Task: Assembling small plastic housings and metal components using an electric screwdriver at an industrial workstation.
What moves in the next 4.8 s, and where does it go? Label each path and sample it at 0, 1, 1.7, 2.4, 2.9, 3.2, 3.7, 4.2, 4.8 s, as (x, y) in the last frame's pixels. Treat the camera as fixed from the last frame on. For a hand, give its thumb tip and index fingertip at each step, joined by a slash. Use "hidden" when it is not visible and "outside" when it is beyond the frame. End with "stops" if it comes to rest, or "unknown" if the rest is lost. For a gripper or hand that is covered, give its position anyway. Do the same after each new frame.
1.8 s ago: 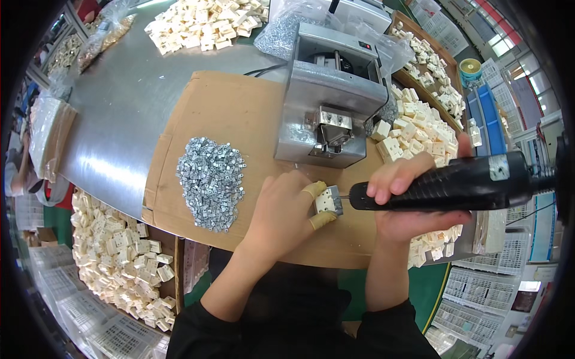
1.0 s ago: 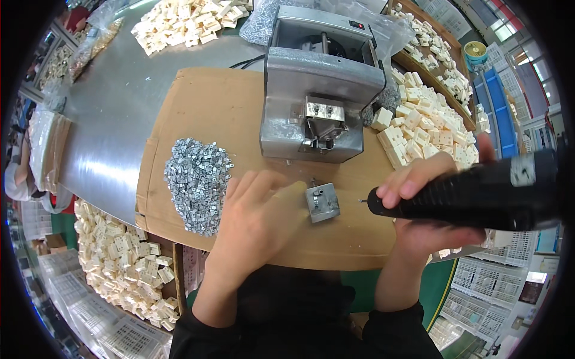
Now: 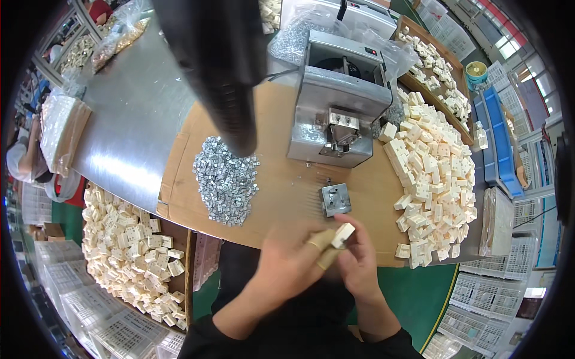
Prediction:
black electric screwdriver: (218, 58) (218, 58) (218, 58) (218, 58) (440, 83) (470, 116) (440, 163) (435, 163) (438, 173)
cream plastic housing: (342, 235) (364, 210) (357, 197) (338, 195) (331, 198) stops
left hand: (322, 246)/(324, 233) (319, 195)/(316, 189) (322, 194)/(324, 185) (326, 192)/(324, 182) (327, 217)/(322, 181) (339, 208)/(334, 185) stops
right hand: (331, 252)/(335, 222) (360, 220)/(363, 195) (357, 194)/(359, 182) (337, 208)/(344, 195) (451, 191)/(463, 71) (486, 141)/(458, 58) (458, 200)/(445, 119) (447, 198)/(446, 116) (452, 210)/(453, 133)

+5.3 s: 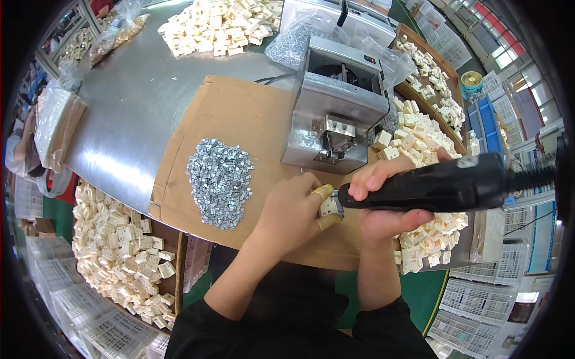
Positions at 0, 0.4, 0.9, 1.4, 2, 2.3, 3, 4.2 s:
black electric screwdriver: (427, 187) (428, 179) (424, 170) (399, 146) (378, 141) (424, 146) (432, 160) (392, 128)
left hand: (330, 216)/(330, 190) (332, 215)/(330, 191) (332, 218)/(328, 190) (339, 211)/(334, 181) (345, 200)/(337, 175) (331, 209)/(328, 184) (328, 216)/(323, 191) (327, 217)/(319, 190)
right hand: (437, 226)/(439, 141) (433, 217)/(421, 133) (430, 209)/(405, 129) (411, 194)/(402, 107) (414, 148)/(386, 103) (480, 168)/(421, 104) (482, 205)/(419, 108) (458, 153)/(367, 123)

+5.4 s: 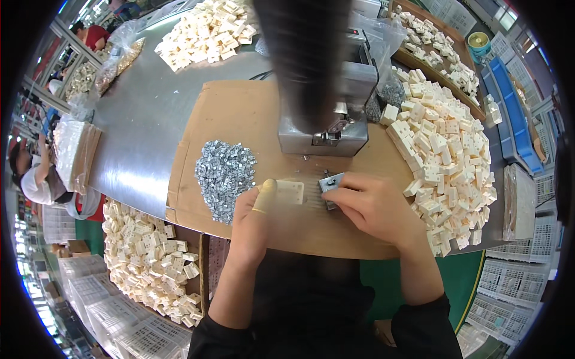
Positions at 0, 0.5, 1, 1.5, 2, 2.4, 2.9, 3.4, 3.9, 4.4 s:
black electric screwdriver: (305, 49) (305, 49) (305, 49) (305, 49) (305, 49) (305, 49) (305, 49) (305, 49) (319, 28) (466, 136)
cream plastic housing: (288, 192) (285, 206) (308, 207) (311, 206) (361, 216) (372, 199) (350, 180) (333, 188) stops
left hand: (265, 180)/(290, 187) (286, 201)/(291, 196) (306, 208)/(303, 202) (309, 208)/(308, 200) (356, 227)/(351, 201) (330, 189)/(328, 175) (328, 186)/(326, 178) (306, 207)/(306, 184) (299, 188)/(298, 179) (314, 190)/(310, 182)
right hand: (343, 199)/(338, 193) (339, 197)/(339, 192) (341, 186)/(342, 181) (347, 183)/(341, 173) (359, 223)/(360, 204) (379, 195)/(371, 186) (348, 187)/(351, 167) (338, 206)/(339, 190) (215, 64)/outside (521, 165)/(461, 43)

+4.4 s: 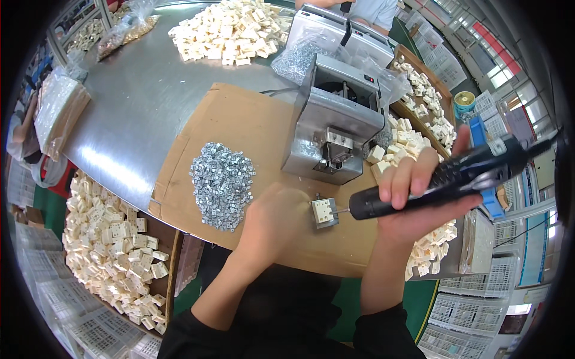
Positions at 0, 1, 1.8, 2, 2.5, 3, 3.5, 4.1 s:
black electric screwdriver: (442, 181) (454, 195) (452, 211) (431, 190) (417, 182) (405, 172) (381, 167) (390, 162)
left hand: (303, 209)/(301, 201) (322, 218)/(322, 210) (316, 229)/(323, 213) (315, 219)/(320, 196) (320, 221)/(320, 197) (324, 222)/(316, 201) (339, 214)/(329, 187) (331, 216)/(329, 185)
right hand: (485, 205)/(459, 116) (488, 225)/(481, 142) (483, 248)/(472, 152) (464, 221)/(444, 144) (448, 210)/(427, 141) (431, 206)/(402, 130) (413, 200)/(384, 121) (438, 180)/(354, 126)

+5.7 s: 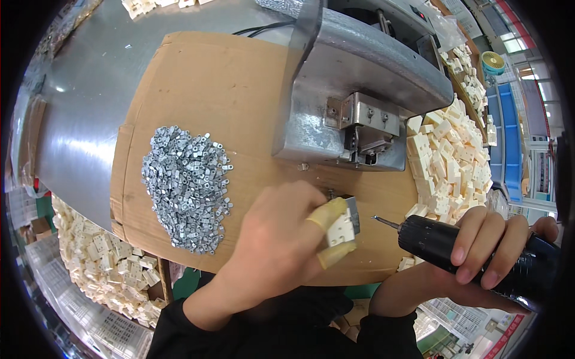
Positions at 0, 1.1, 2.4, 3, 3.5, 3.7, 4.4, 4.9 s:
black electric screwdriver: (481, 258) (472, 252) (475, 251) (473, 250) (473, 250) (473, 250) (476, 248) (491, 222)
cream plastic housing: (340, 229) hidden (329, 228) (338, 221) (338, 222) (336, 222) (318, 235) hidden
left hand: (332, 241)/(336, 212) (327, 217)/(330, 207) (311, 244)/(321, 216) (323, 241)/(335, 210) (323, 240)/(334, 210) (323, 240)/(333, 209) (307, 249)/(316, 217) (324, 212)/(328, 202)
right hand: (503, 331)/(550, 222) (494, 323)/(539, 229) (493, 326)/(541, 224) (495, 327)/(544, 226) (494, 329)/(545, 223) (494, 328)/(543, 225) (502, 322)/(540, 196) (515, 314)/(530, 166)

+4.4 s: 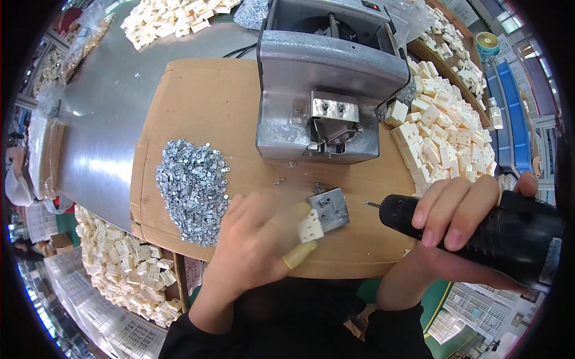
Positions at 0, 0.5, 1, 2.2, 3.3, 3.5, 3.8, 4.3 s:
black electric screwdriver: (476, 232) (490, 202) (497, 182) (506, 138) (101, 61) stops
left hand: (302, 241)/(305, 209) (316, 206)/(316, 196) (322, 199)/(321, 190) (312, 202)/(310, 198) (319, 198)/(321, 187) (322, 200)/(324, 188) (317, 195)/(321, 186) (318, 192)/(322, 183)
right hand: (503, 311)/(519, 149) (515, 300)/(509, 125) (531, 281)/(500, 109) (522, 245)/(506, 115) (306, 240)/(303, 235) (315, 242)/(308, 234) (327, 235)/(309, 220) (304, 231)/(304, 221)

